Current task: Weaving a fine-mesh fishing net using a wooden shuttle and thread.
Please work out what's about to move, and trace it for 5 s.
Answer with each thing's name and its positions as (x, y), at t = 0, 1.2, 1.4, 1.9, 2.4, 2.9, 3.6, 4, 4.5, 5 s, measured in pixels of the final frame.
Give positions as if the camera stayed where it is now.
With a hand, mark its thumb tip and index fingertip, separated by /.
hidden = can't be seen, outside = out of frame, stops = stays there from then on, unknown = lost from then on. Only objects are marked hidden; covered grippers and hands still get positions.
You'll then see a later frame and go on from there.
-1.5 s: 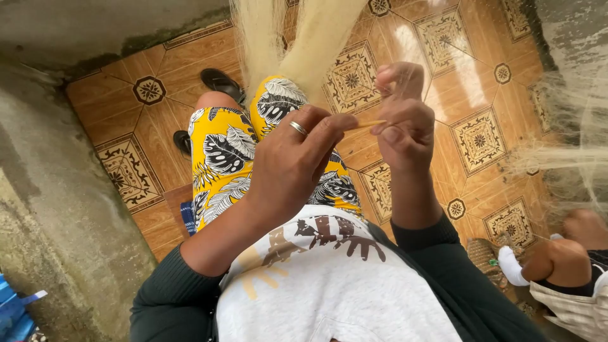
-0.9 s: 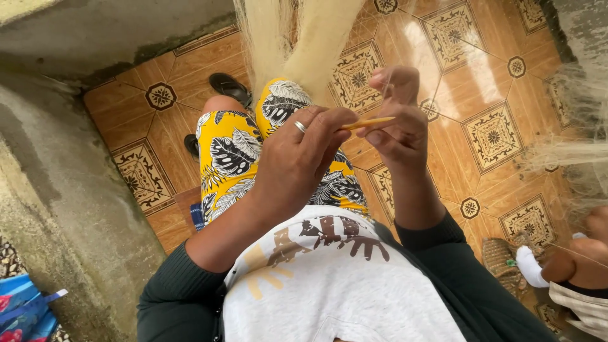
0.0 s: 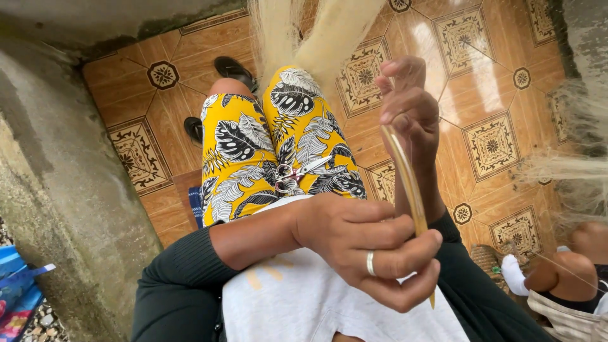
wooden netting shuttle: (410, 190) (392, 130) (385, 130) (386, 129) (275, 137) (395, 126) (371, 135) (364, 128) (396, 147) (247, 192)
pale fine-mesh fishing net: (318, 38) (321, 39) (324, 39) (324, 39) (325, 35) stops
left hand: (432, 249)/(432, 266) (371, 141)/(383, 123) (372, 146)/(383, 129) (368, 145)/(383, 128) (365, 133)/(375, 124) (364, 129)/(370, 120) (357, 143)/(356, 138) (351, 138)/(347, 139) (374, 150)/(399, 131) (292, 186)/(290, 185)
right hand: (393, 118)/(386, 119) (404, 111)/(401, 119) (406, 111)/(401, 120) (397, 114)/(396, 122) (402, 108)/(390, 127) (435, 112)/(388, 126) (455, 110)/(396, 119) (451, 118)/(391, 121) (448, 109)/(383, 118) (449, 93)/(394, 105)

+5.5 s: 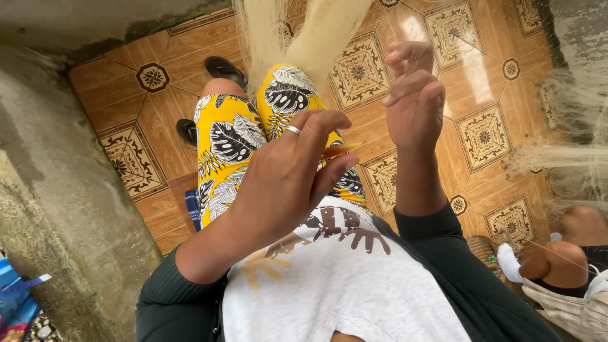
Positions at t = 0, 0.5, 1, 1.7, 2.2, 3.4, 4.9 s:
wooden netting shuttle: (333, 151) (341, 177) (309, 191) (311, 191) (308, 188) (306, 186) (295, 127)
pale fine-mesh fishing net: (315, 33) (316, 35) (315, 33) (315, 32) (315, 29) (311, 26) (275, 86)
left hand: (354, 157)/(339, 121) (354, 178)/(348, 144) (348, 190)/(367, 161) (352, 192)/(372, 174) (348, 187)/(365, 170) (338, 187)/(348, 174) (250, 107)/(268, 104)
right hand: (437, 86)/(392, 104) (418, 85)/(398, 103) (402, 94)/(386, 107) (401, 103)/(387, 103) (397, 109)/(399, 110) (387, 86)/(395, 94) (310, 132)/(295, 114)

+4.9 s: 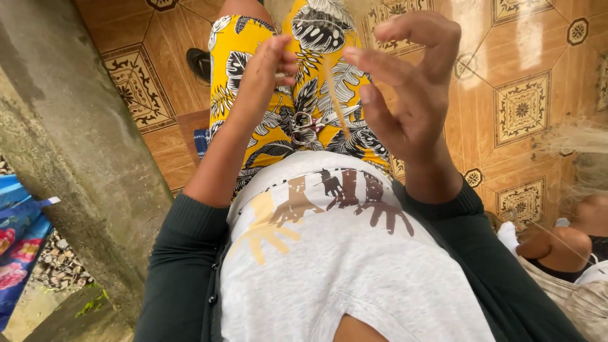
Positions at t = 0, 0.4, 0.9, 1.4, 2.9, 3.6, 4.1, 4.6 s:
scissors: (321, 123) (333, 120) (354, 161) (386, 140) (397, 128) (394, 123) stops
pale fine-mesh fishing net: (328, 11) outside outside outside outside outside outside outside
left hand: (278, 42)/(298, 41) (312, 124)/(318, 114) (329, 175)/(345, 149) (370, 170)/(375, 126) (390, 159)/(390, 135) (374, 149)/(381, 115) (376, 149)/(379, 126) (379, 148)/(383, 133)
right hand: (359, 83)/(346, 56) (421, 71)/(408, 50) (501, 43)/(434, 46) (450, 49)/(435, 42) (456, 53)/(443, 50) (453, 60)/(438, 56) (450, 66)/(441, 64) (459, 65)/(445, 65)

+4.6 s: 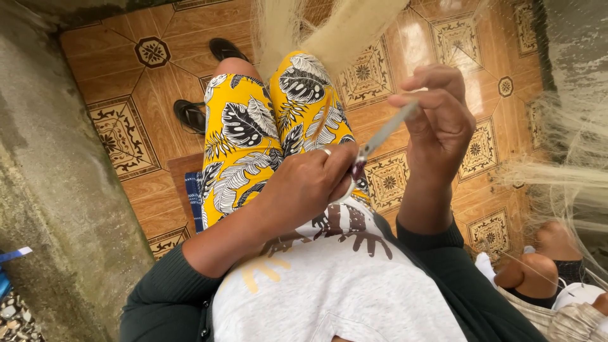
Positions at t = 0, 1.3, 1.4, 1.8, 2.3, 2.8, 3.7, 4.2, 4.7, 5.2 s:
wooden netting shuttle: (322, 121) (302, 135) (307, 169) (263, 136) (386, 5) (331, 17) (238, 41) (218, 49) (231, 61) (227, 51)
scissors: (363, 154) (301, 176) stops
pale fine-mesh fishing net: (334, 27) (344, 25) (342, 25) (354, 22) outside (375, 14) (378, 8) (374, 6) outside (347, 10)
left hand: (353, 176)/(354, 163) (308, 132)/(314, 146) (321, 150)/(324, 169) (291, 143)/(292, 139) (417, 41)/(404, 25) (353, 29)/(347, 34) (262, 42)/(259, 45) (241, 48)/(239, 50) (259, 65)/(256, 69) (254, 54)/(252, 54)
right hand: (407, 106)/(397, 106) (496, 90)/(472, 90) (497, 79)/(472, 83) (546, 76)/(531, 63) (565, 98)/(554, 81) (532, 29)/(570, 9) (499, 22)/outside (464, 30)/(483, 40) (497, 55)/(482, 51) (426, 55)/(423, 71)

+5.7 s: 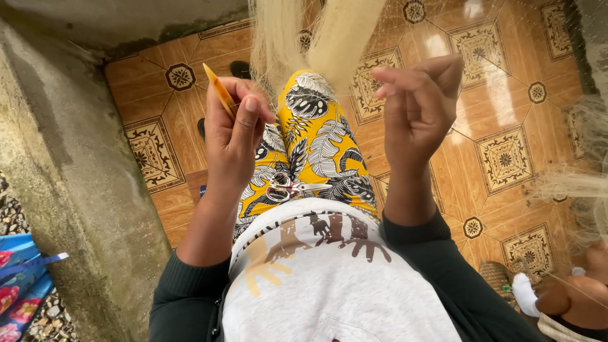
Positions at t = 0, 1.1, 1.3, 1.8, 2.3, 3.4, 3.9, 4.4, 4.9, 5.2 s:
wooden netting shuttle: (225, 98) (255, 139) (254, 139) (236, 128) (333, 119) (360, 125) (361, 112) (373, 93) (355, 92) (316, 89)
pale fine-mesh fishing net: (328, 38) (326, 41) (324, 43) (321, 47) (319, 47) (320, 43) (324, 40) (336, 33) (341, 30) (340, 30)
left hand: (251, 97)/(251, 98) (283, 130)/(272, 129) (281, 128)/(270, 128) (255, 113)/(254, 92) (312, 135)/(319, 101) (345, 140)/(351, 113) (345, 125)/(348, 100) (366, 100)/(379, 69) (355, 98)/(353, 80) (304, 99)/(288, 80)
right hand: (389, 75)/(375, 79) (374, 72)/(368, 81) (365, 72)/(366, 78) (373, 83)/(369, 88) (382, 95)/(378, 88) (392, 95)/(381, 90) (390, 97)/(380, 99) (381, 102)/(372, 102) (384, 107)/(377, 87) (389, 103)/(389, 86)

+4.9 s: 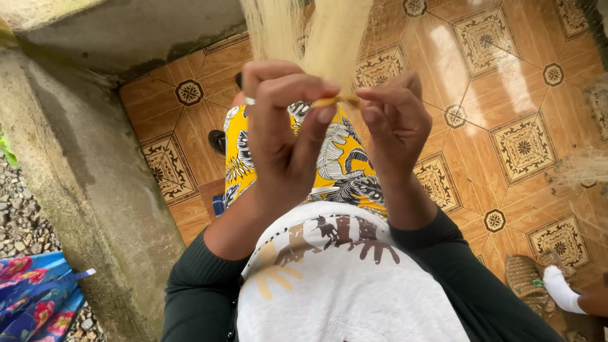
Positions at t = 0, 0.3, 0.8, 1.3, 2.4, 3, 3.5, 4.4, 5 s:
wooden netting shuttle: (334, 100) (287, 103) (307, 146) (288, 163) (286, 86) (308, 121) (242, 162) (285, 147) (243, 145)
pale fine-mesh fishing net: (321, 40) (321, 40) (334, 41) (333, 42) outside (399, 27) (359, 66) (335, 68) (331, 74)
left hand: (335, 106)/(330, 88) (277, 113)/(261, 98) (304, 147)/(305, 127) (342, 165)/(340, 132) (313, 87)/(316, 58) (333, 113)/(338, 109) (265, 143)/(269, 142) (306, 141)/(316, 142) (268, 136)/(273, 136)
right hand: (370, 109)/(364, 91) (376, 105)/(375, 88) (401, 113)/(403, 105) (409, 125)/(413, 119) (395, 164)/(391, 140) (514, 139)/(520, 129) (448, 120)/(449, 115) (436, 119)/(435, 109) (381, 116)/(390, 98)

